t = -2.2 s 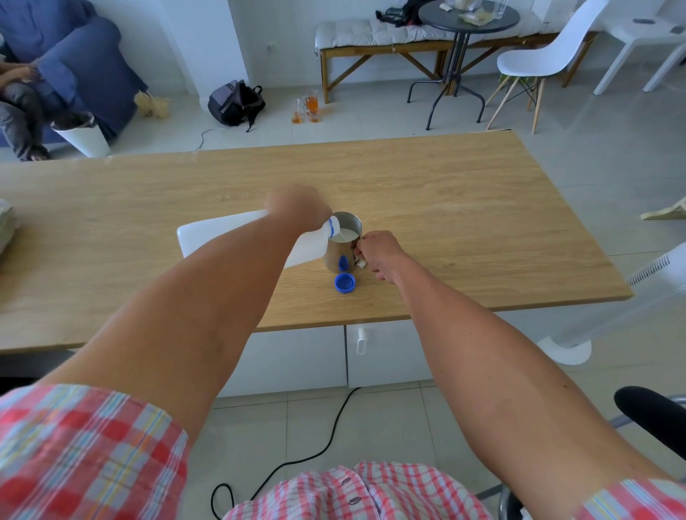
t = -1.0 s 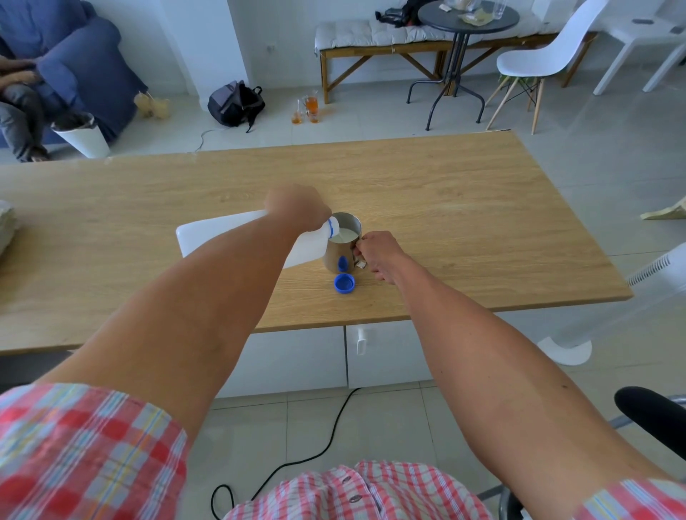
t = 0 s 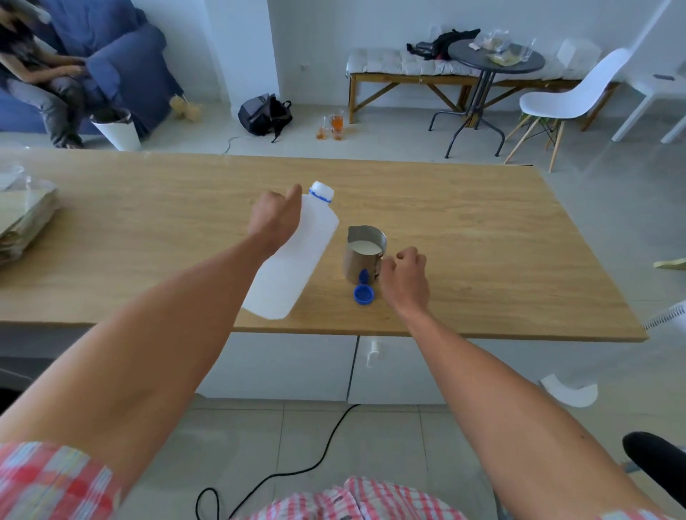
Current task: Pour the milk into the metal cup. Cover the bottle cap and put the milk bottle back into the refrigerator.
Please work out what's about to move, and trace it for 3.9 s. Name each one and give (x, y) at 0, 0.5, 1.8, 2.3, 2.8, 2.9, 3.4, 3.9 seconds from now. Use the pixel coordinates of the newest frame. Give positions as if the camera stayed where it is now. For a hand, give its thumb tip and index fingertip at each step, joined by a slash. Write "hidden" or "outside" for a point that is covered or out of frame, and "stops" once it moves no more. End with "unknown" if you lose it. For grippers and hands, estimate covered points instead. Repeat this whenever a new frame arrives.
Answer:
blue bottle cap: (364, 294) (361, 293) (290, 191) (290, 192) (289, 192) (290, 191) (288, 189) (296, 196)
left hand: (294, 191)/(283, 214) (266, 216)/(269, 244) (268, 217)/(272, 239) (268, 217)/(275, 239) (266, 220)/(269, 240) (266, 220)/(268, 239) (261, 224)/(279, 239) (267, 224)/(278, 241)
right hand: (391, 257)/(396, 262) (354, 296)/(367, 294) (305, 204)/(277, 190) (299, 210)/(288, 193) (272, 192)/(316, 198) (274, 192)/(316, 198) (274, 186)/(309, 200) (311, 181)/(325, 211)

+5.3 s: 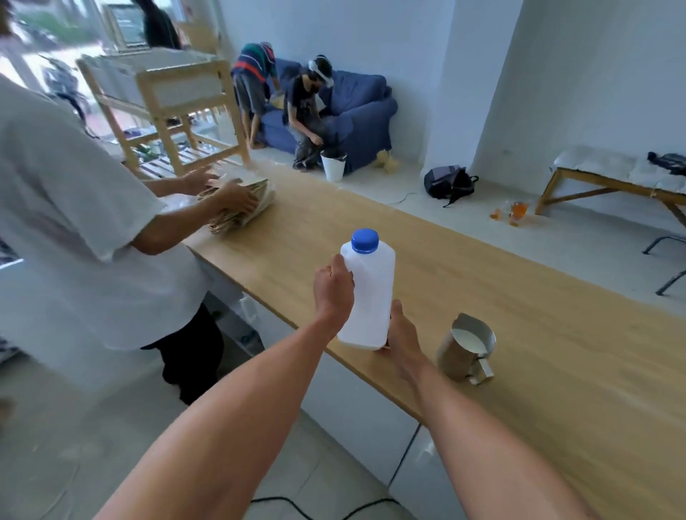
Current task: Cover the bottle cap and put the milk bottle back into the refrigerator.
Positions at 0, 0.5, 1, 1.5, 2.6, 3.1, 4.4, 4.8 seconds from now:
white plastic milk bottle: (367, 293) (219, 322) outside hidden hidden hidden hidden hidden
blue bottle cap: (366, 239) (198, 260) outside hidden hidden hidden hidden hidden
left hand: (339, 263)/(342, 282) (168, 297)/(186, 316) outside unknown
right hand: (388, 301)/(373, 318) (258, 317)/(242, 335) outside outside unknown

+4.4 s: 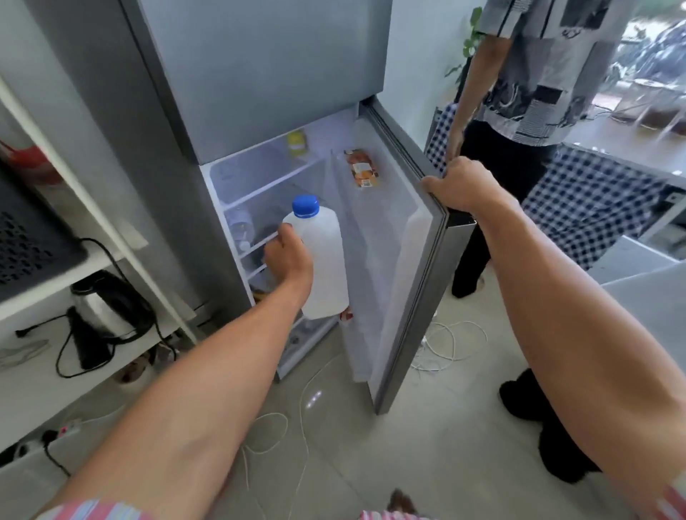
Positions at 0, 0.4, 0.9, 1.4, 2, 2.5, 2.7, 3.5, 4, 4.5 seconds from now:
white plastic milk bottle: (318, 261) (359, 254) (382, 270) (402, 277) (393, 278) hidden hidden hidden hidden hidden
blue bottle cap: (305, 205) (328, 222) (349, 251) (393, 247) (396, 245) hidden hidden hidden hidden hidden
gray lower refrigerator door: (397, 252) (412, 236) (414, 224) (414, 220) (402, 233) (355, 259) (342, 255) (333, 237) (329, 236) (325, 234)
left hand: (286, 229)/(302, 240) (316, 241)/(336, 246) (344, 268)/(358, 265) (378, 266)/(391, 270) (356, 237)/(366, 245) (303, 213)/(315, 225) (273, 207)/(282, 225) (289, 202)/(256, 177) (269, 191)/(231, 170) (266, 191)/(227, 167)
right hand: (423, 178)/(447, 186) (460, 173)/(473, 184) (463, 170)/(477, 178) (467, 169)/(479, 177) (448, 172)/(463, 175) (366, 171)/(365, 190) (354, 180)/(346, 177) (306, 189)/(302, 156) (307, 183)/(288, 147) (303, 184)/(284, 146)

